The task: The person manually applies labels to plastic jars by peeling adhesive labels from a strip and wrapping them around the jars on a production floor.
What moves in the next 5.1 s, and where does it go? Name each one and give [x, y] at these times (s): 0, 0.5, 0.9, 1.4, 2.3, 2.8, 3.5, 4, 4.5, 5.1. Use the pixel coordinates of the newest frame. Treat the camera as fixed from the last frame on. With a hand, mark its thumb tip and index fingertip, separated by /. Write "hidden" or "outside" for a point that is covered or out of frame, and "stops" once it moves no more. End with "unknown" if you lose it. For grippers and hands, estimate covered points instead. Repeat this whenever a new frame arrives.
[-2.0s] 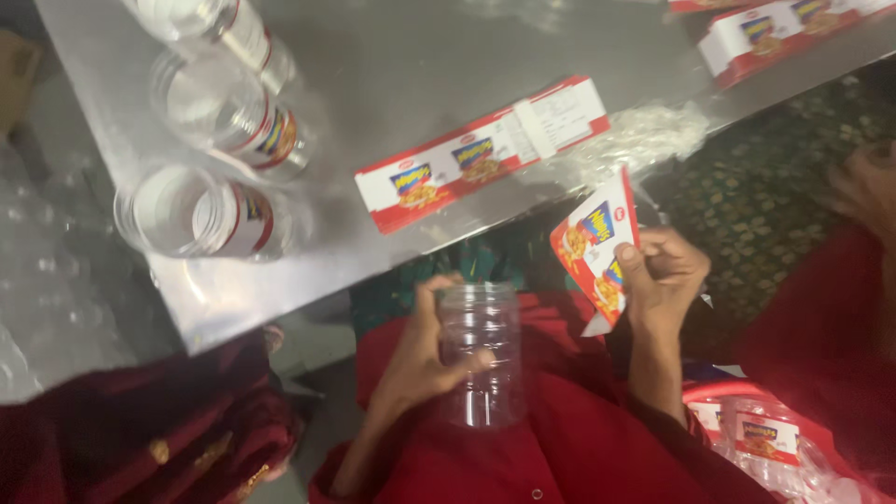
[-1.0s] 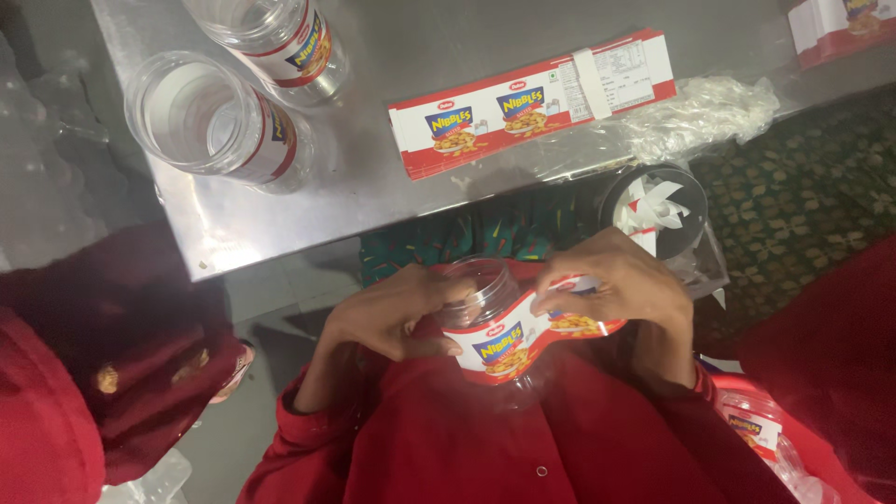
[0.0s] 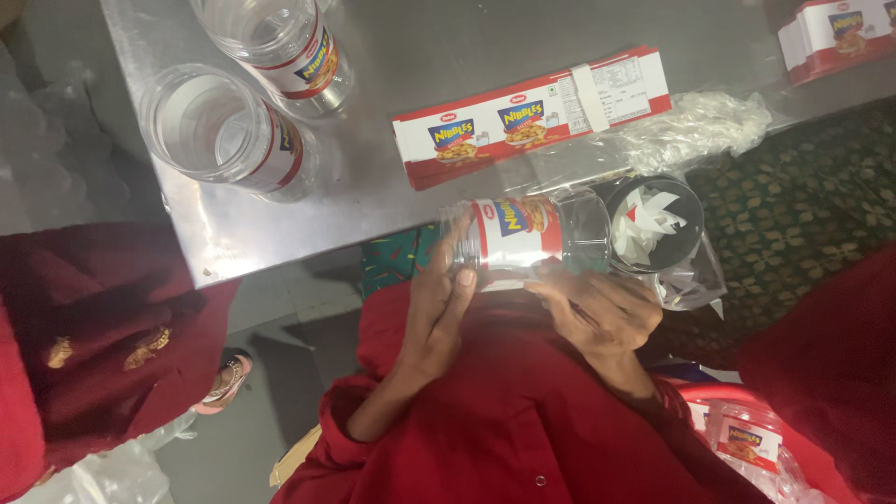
clear plastic jar: [524, 238] [496, 243] [484, 317] [369, 315] [395, 306] [493, 305] [595, 363] outside hidden hidden
red and white Nibbles label: [518, 235] [491, 246] [485, 322] [378, 315] [380, 295] [477, 295] [608, 384] hidden hidden hidden
bunch of labelled plastic jars: [252, 90] [252, 90] [252, 90] [422, 159] outside outside outside hidden hidden hidden
left hand: [467, 272]/[464, 217] [448, 270]/[450, 221] [447, 306]/[461, 282] [322, 322]/[331, 304] [463, 236]/[461, 211] [606, 324]/[614, 297] [569, 403]/[592, 369] [574, 353]/[595, 328] [553, 331]/[569, 307] [546, 318]/[557, 289]
right hand: [546, 274]/[543, 274] [542, 278]/[552, 244] [460, 264]/[434, 225] unknown

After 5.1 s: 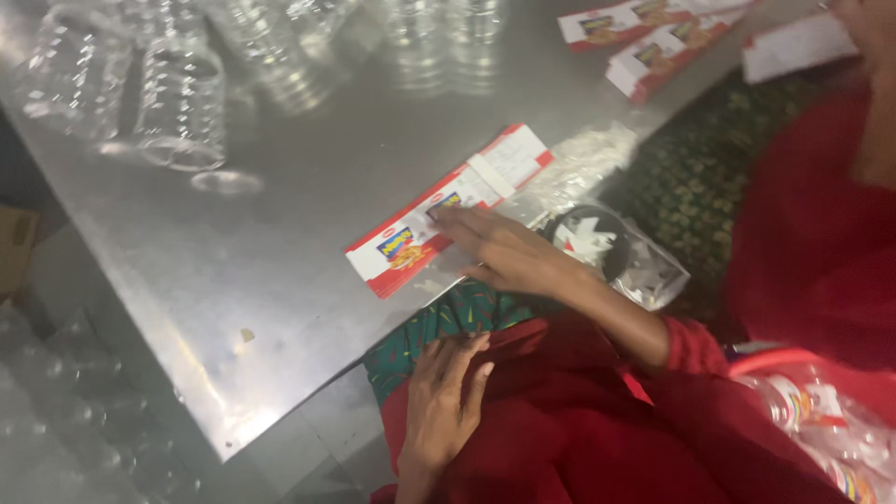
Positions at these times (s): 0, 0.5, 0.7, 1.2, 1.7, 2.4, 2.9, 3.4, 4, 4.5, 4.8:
red and white Nibbles label: hidden [437, 213] [449, 231] [403, 324] [462, 328] [484, 342] [477, 362] [388, 360] [468, 377] [475, 401] [475, 390]
left hand: [485, 361]/[482, 332] [410, 308]/[323, 283] [431, 303]/[348, 270] [396, 338]/[378, 314] [451, 338]/[449, 330] [471, 352]/[460, 358] [478, 353]/[474, 350] [308, 367]/[303, 353] [467, 352]/[463, 351] [480, 365]/[475, 360] [480, 366]/[477, 364]
right hand: [464, 281]/[433, 218] [441, 257]/[425, 238] [450, 259]/[439, 240] [425, 320]/[420, 307] [457, 310]/[457, 288] [526, 262]/[524, 278] [487, 329]/[481, 327] [474, 358]/[471, 338] [475, 317]/[485, 308] [481, 332]/[479, 341] [631, 219]/[620, 234]

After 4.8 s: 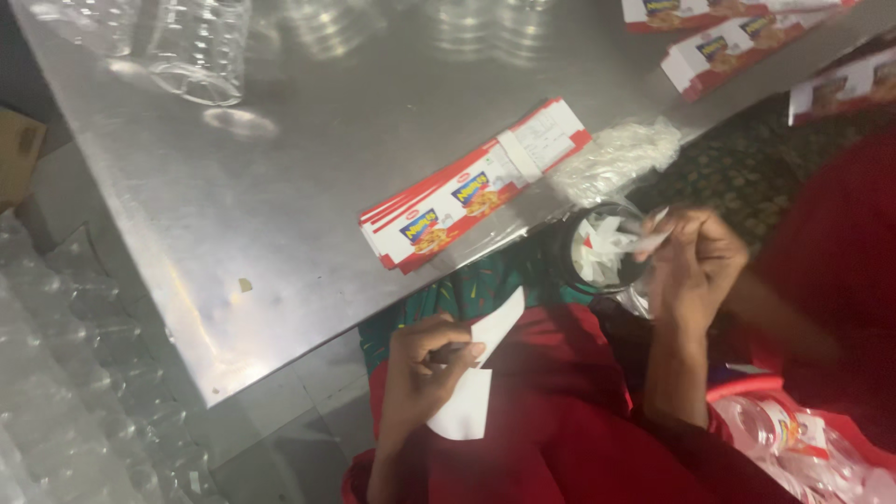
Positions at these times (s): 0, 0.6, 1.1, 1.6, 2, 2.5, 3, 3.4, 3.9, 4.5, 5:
clear plastic jar: [199, 49] [199, 49] [199, 49] [331, 79] [306, 246] [451, 384] [440, 397] [448, 397] [430, 284] [474, 290] [388, 279]
red and white Nibbles label: [473, 371] [485, 429] [508, 251] [497, 253] [524, 250] [538, 280] [486, 397] [459, 402] [401, 299] [472, 292] [412, 276]
left hand: [482, 348]/[479, 344] [532, 363]/[545, 363] [247, 8]/outside [334, 138]/[269, 47] [337, 316]/[245, 214] [442, 368]/[418, 350] [415, 436]/[421, 374] [420, 418]/[428, 369] [381, 337]/[382, 293] [426, 329]/[419, 283] [394, 313]/[380, 314]
right hand: [669, 218]/[653, 232] [548, 338]/[542, 288] [543, 250]/[539, 256] [532, 250]/[528, 256] [549, 244]/[545, 251] [558, 276]/[564, 262] [496, 374]/[484, 355] [493, 371]/[478, 354] [484, 347]/[487, 304] [497, 325]/[499, 321] [470, 246]/[478, 193]

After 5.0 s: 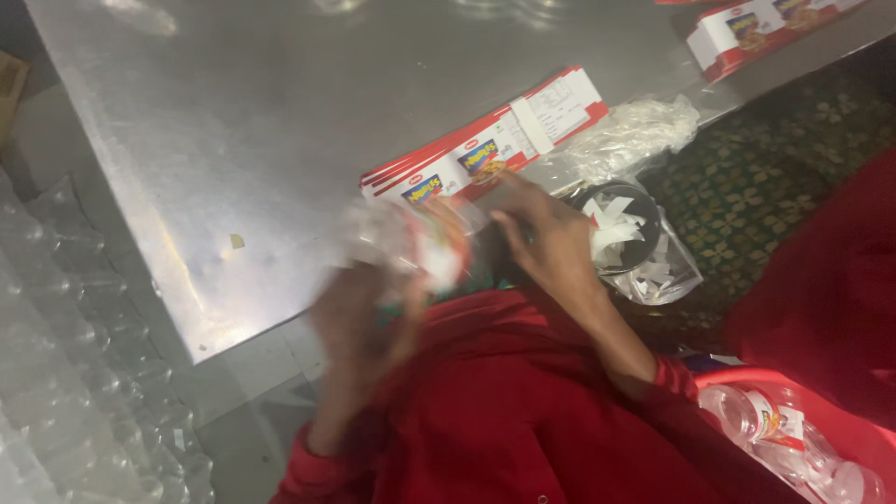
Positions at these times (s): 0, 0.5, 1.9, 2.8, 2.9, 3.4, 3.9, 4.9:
clear plastic jar: [413, 242] [230, 138] stops
red and white Nibbles label: [434, 244] [268, 158] stops
red and white Nibbles label: hidden [486, 152] [430, 268] [447, 311] [458, 317] [367, 292] [469, 327] [463, 340]
left hand: [414, 279]/[401, 278] [312, 194]/[250, 149] [401, 275]/[346, 221] [462, 291]/[460, 287] [468, 297]/[463, 294] [304, 283]/[300, 279] [464, 306]/[462, 298] [483, 318]/[475, 292]
right hand: [494, 220]/[509, 165] [454, 203]/[437, 164] [451, 253]/[459, 265] [460, 290]/[456, 275] [477, 284]/[472, 279] [464, 315]/[465, 292] [479, 273]/[488, 257] [618, 237]/[602, 223]

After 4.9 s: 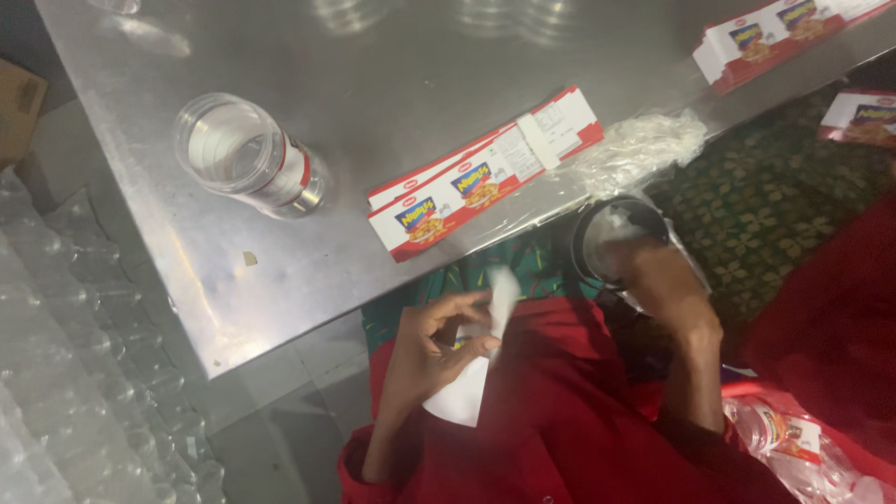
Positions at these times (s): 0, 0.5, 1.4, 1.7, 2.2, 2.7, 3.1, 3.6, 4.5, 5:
clear plastic jar: hidden outside [531, 297] [460, 374] [439, 381] [448, 380] [441, 243] [468, 287] [317, 84] [317, 84]
red and white Nibbles label: [473, 357] [594, 411] [625, 238] [544, 311] [477, 379] [443, 373] [433, 260] [468, 287] [333, 117] [333, 117]
red and white Nibbles label: hidden hidden hidden hidden hidden hidden hidden hidden [469, 172] [454, 163]
left hand: [492, 335]/[485, 310] [690, 345]/[702, 340] [476, 245]/[472, 243] [444, 328]/[441, 338] [430, 416]/[457, 338] [416, 384]/[426, 339] [407, 287]/[402, 239] [463, 311]/[454, 268] [379, 239]/[362, 222] [455, 287]/[419, 231]
right hand: [630, 255]/[613, 240] [550, 277]/[552, 241] [629, 240]/[620, 238] [570, 290]/[574, 268] [502, 354]/[493, 337] [513, 381]/[478, 319] [488, 326]/[504, 298] [508, 270]/[530, 241] [452, 218]/[435, 198] [471, 211]/[468, 204]

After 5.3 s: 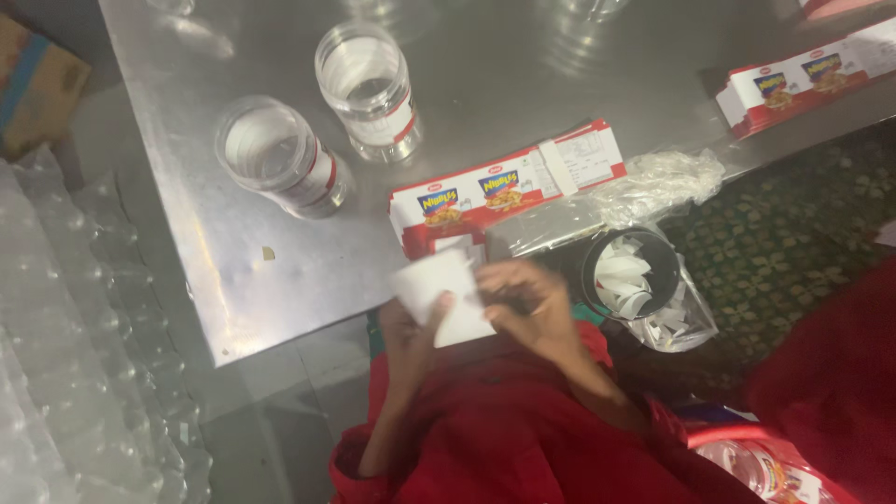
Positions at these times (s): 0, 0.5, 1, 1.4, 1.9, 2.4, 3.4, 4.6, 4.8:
red and white Nibbles label: [445, 297] [492, 321] [509, 322] [499, 344] [501, 316] [452, 377] [494, 367] [488, 384] [504, 361]
left hand: [450, 297]/[449, 289] [488, 322]/[480, 321] [502, 333]/[494, 333] [505, 333]/[499, 329] [463, 327]/[459, 317] [405, 326]/[410, 314] [504, 334]/[500, 324] [500, 342]/[502, 341] [502, 341]/[502, 338]
right hand: [481, 305]/[484, 281] [502, 300]/[506, 287] [555, 278]/[552, 286] [504, 326]/[499, 316] [596, 289]/[574, 281] [521, 312]/[527, 288] [519, 308]/[534, 295] [529, 321]/[519, 317] [627, 263]/[618, 277]

